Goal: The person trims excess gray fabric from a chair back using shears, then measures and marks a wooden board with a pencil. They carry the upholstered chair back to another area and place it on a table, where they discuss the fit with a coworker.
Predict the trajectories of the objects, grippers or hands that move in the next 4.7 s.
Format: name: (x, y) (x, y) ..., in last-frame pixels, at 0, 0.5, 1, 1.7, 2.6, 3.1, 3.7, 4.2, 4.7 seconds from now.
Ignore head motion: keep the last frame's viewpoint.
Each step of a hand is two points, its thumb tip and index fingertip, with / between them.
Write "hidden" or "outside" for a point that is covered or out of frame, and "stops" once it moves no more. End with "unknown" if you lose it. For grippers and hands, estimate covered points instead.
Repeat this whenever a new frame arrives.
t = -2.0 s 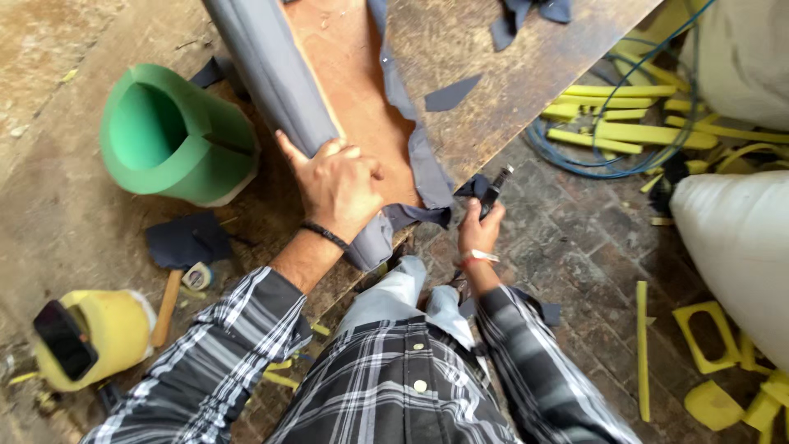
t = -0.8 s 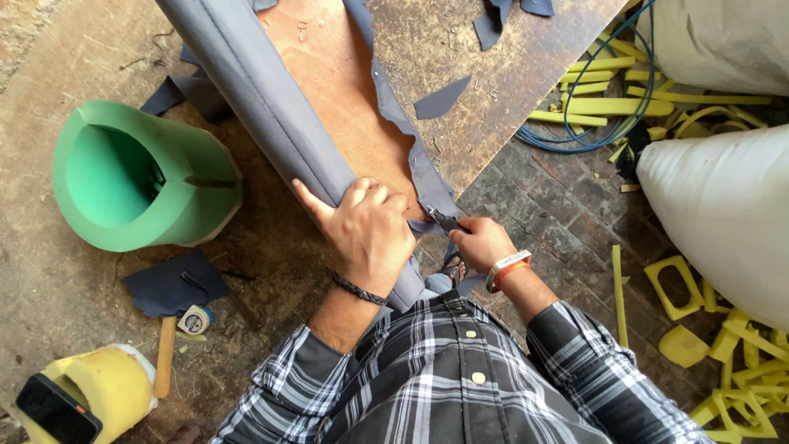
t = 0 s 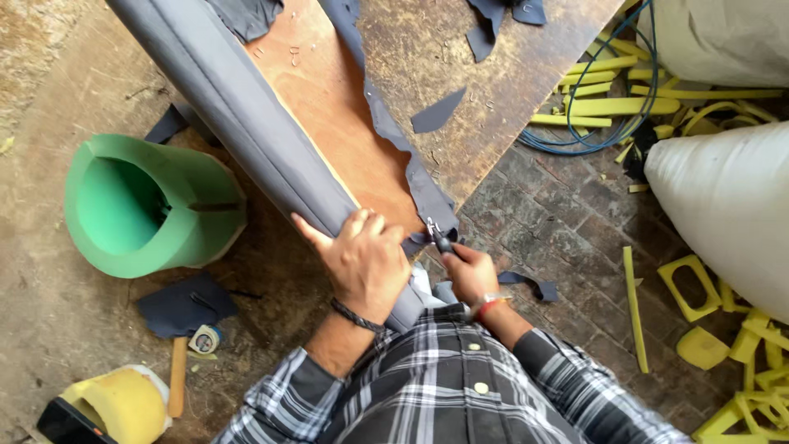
gray upholstered wooden chair back: (302, 136) (311, 156) (297, 156) (283, 162) (266, 152) (273, 96) (276, 102) stops
dark-handled cutting pliers: (440, 239) (442, 246) (436, 246) (455, 211) (424, 120) stops
left hand: (396, 238)/(398, 242) (393, 239)/(395, 247) (379, 238)/(384, 240) (309, 220)/(324, 215) (292, 219)/(300, 201) (262, 179)/(146, 124) (273, 162)/(164, 99) (265, 170)/(157, 104) (270, 169)/(161, 103)
right hand: (445, 265)/(442, 257) (443, 264)/(450, 245) (435, 265)/(445, 240) (451, 235)/(457, 226) (354, 90)/(316, 81) (369, 81)/(366, 81) (351, 111)/(348, 104) (381, 97)/(378, 94) (397, 78)/(385, 76)

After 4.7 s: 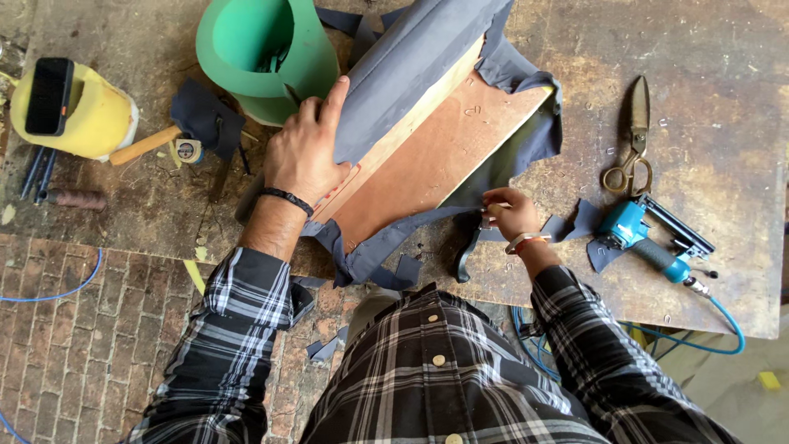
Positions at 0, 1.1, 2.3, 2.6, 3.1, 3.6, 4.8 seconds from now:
gray upholstered wooden chair back: (404, 136) (394, 128) (395, 138) (393, 138) (399, 134) (396, 140) (394, 156)
large metal shears: (637, 138) (637, 138) (639, 133) (640, 127) (528, 199) (464, 201) (432, 251)
left hand: (348, 168)/(342, 74) (411, 224)/(421, 218) (422, 242)/(428, 239) (422, 244)/(429, 239) (418, 251)/(426, 247) (408, 269)/(423, 268) (364, 313)/(370, 313)
right hand: (491, 205)/(487, 194) (502, 171)/(502, 166) (610, 165)/(636, 155) (627, 152)/(645, 158) (516, 243)/(548, 245) (487, 240)/(495, 240) (406, 286)/(418, 294)

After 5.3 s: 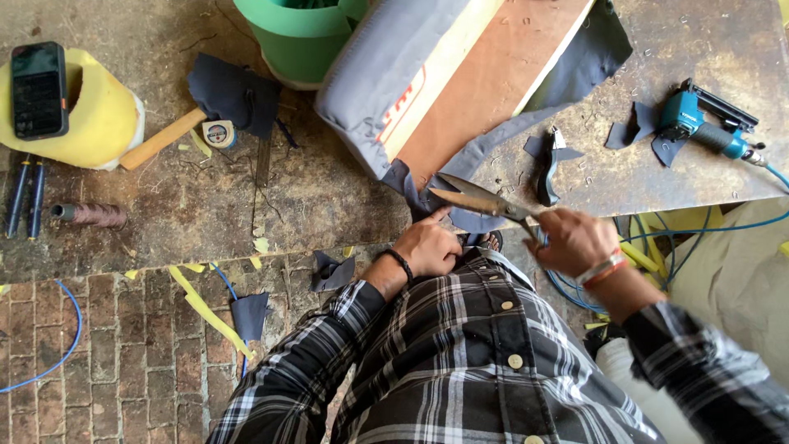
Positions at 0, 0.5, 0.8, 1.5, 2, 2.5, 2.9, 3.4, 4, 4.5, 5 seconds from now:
large metal shears: (499, 206) (506, 199) (485, 193) (486, 183) (468, 213) (498, 192) (472, 187) (476, 203) (455, 175) (478, 200) (488, 225)
left hand: (451, 254)/(456, 256) (441, 255)/(447, 258) (441, 257)/(448, 258) (438, 253)/(443, 256) (437, 253)/(443, 255) (432, 249)/(438, 255) (433, 251)/(439, 253) (427, 250)/(434, 253) (425, 246)/(431, 248) (420, 229)/(427, 234) (391, 184)/(389, 178)
right hand: (525, 244)/(541, 224) (534, 222)/(554, 212) (517, 206)/(530, 207) (516, 208)/(530, 197) (485, 252)/(493, 254) (516, 229)/(537, 211) (505, 216)/(515, 214) (476, 242)/(491, 250) (499, 205)/(506, 204) (490, 240)/(495, 247) (504, 264)/(511, 281)

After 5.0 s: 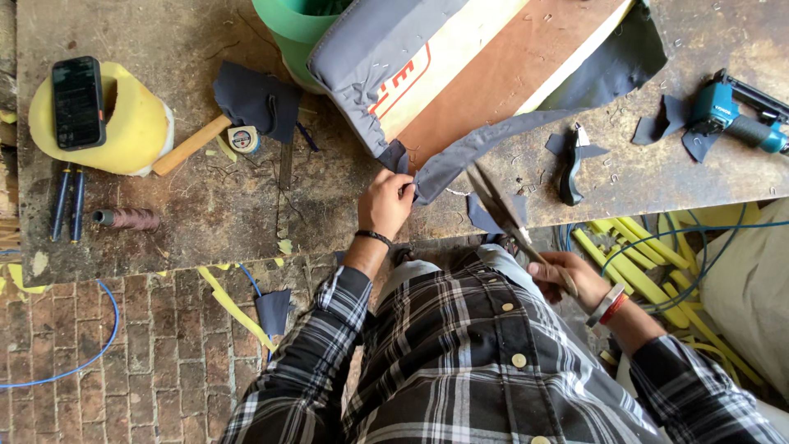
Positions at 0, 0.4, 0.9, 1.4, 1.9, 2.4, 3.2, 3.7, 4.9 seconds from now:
gray upholstered wooden chair back: (475, 64) (475, 64) (472, 66) (470, 60) (467, 48) (460, 41) (474, 26) (470, 29) (457, 31)
large metal shears: (512, 224) (476, 227) (466, 224) (491, 198) (482, 148) (464, 139) outside outside outside
left hand: (412, 184)/(410, 179) (405, 180)/(401, 181) (413, 199)/(416, 198) (410, 195)/(415, 192) (412, 186)/(414, 183) (403, 187)/(404, 179) (431, 156)/(401, 121) (434, 190)/(435, 190) (394, 183)/(394, 176)
right hand: (529, 265)/(536, 281) (503, 257)/(519, 282) (501, 243)/(515, 271) (510, 241)/(526, 236) (525, 148)/(527, 129) (500, 129)/(495, 120) (647, 20)/(648, 33) (649, 2)/outside outside

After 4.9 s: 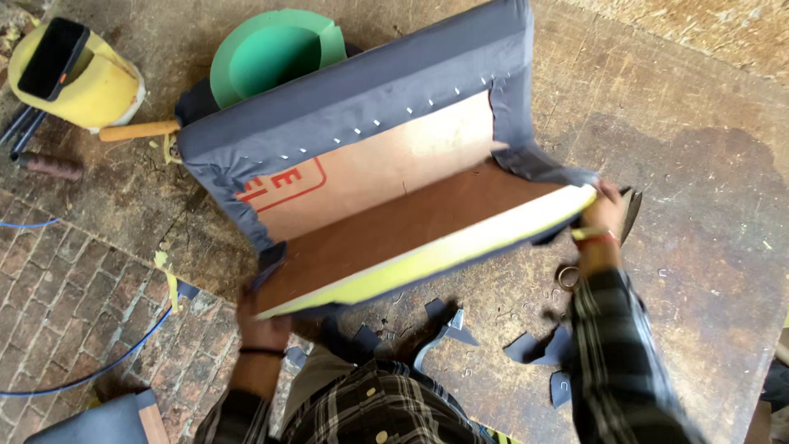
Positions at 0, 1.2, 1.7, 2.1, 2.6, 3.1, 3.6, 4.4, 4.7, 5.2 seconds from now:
gray upholstered wooden chair back: (388, 185) (368, 192) (366, 208) (362, 208) (365, 212) (342, 222) (292, 196) (280, 218) stops
square dark gray fabric scrap: (195, 101) (195, 101) (195, 101) (195, 101) (195, 101) (195, 101) (195, 101) (199, 134) (191, 150) (194, 161)
left hand: (255, 283)/(265, 276) (183, 279)/(202, 282) (213, 275)/(234, 264) (201, 272)/(221, 258) (200, 256)/(228, 236) (265, 281)/(250, 260) (265, 276)/(256, 270) (183, 166)/(184, 148) (187, 176)/(187, 161) (220, 193)/(234, 188)
right hand: (602, 173)/(588, 176) (523, 174)/(522, 176) (519, 198)/(513, 194) (514, 189)/(511, 191) (511, 194)/(509, 184) (501, 139)/(512, 116) (376, 141)/(371, 115) (235, 281)/(253, 270) (246, 301)/(263, 293) (258, 324)/(271, 317)

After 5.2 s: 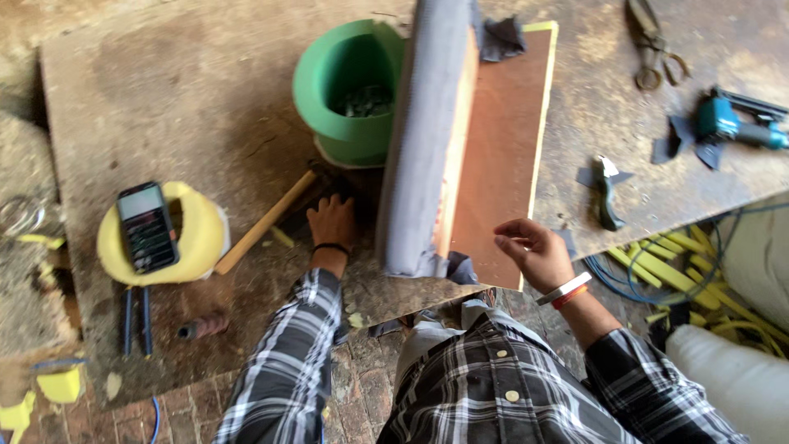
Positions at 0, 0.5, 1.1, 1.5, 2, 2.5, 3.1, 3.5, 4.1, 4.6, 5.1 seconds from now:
small blue tape measure: hidden hidden hidden hidden hidden (334, 296) (512, 302) (475, 402) outside (503, 439) (548, 297)
blue marking pen: hidden hidden hidden hidden hidden (312, 252) (506, 264) (463, 341) hidden hidden (618, 239)
thin metal blade: hidden hidden hidden hidden hidden (312, 247) (516, 261) hidden hidden hidden hidden
square dark gray fabric scrap: (314, 200) (316, 198) (319, 204) (308, 202) (281, 199) stops
left hand: (349, 212)/(353, 202) (339, 216)/(336, 218) (360, 219)/(362, 217) (329, 226)/(324, 200) (350, 211)/(343, 214) (330, 269)/(330, 268) (536, 288)/(517, 287) (467, 391)/(465, 374) outside outside/(492, 421) (564, 282)/(552, 278)
right hand: (500, 240)/(499, 232) (564, 203)/(559, 201) (484, 210)/(476, 206) (479, 239)/(473, 236) (474, 255)/(469, 250) (482, 241)/(476, 236) (529, 278)/(503, 279) (463, 337)/(450, 340) outside (508, 415)/(497, 402) (597, 255)/(603, 252)

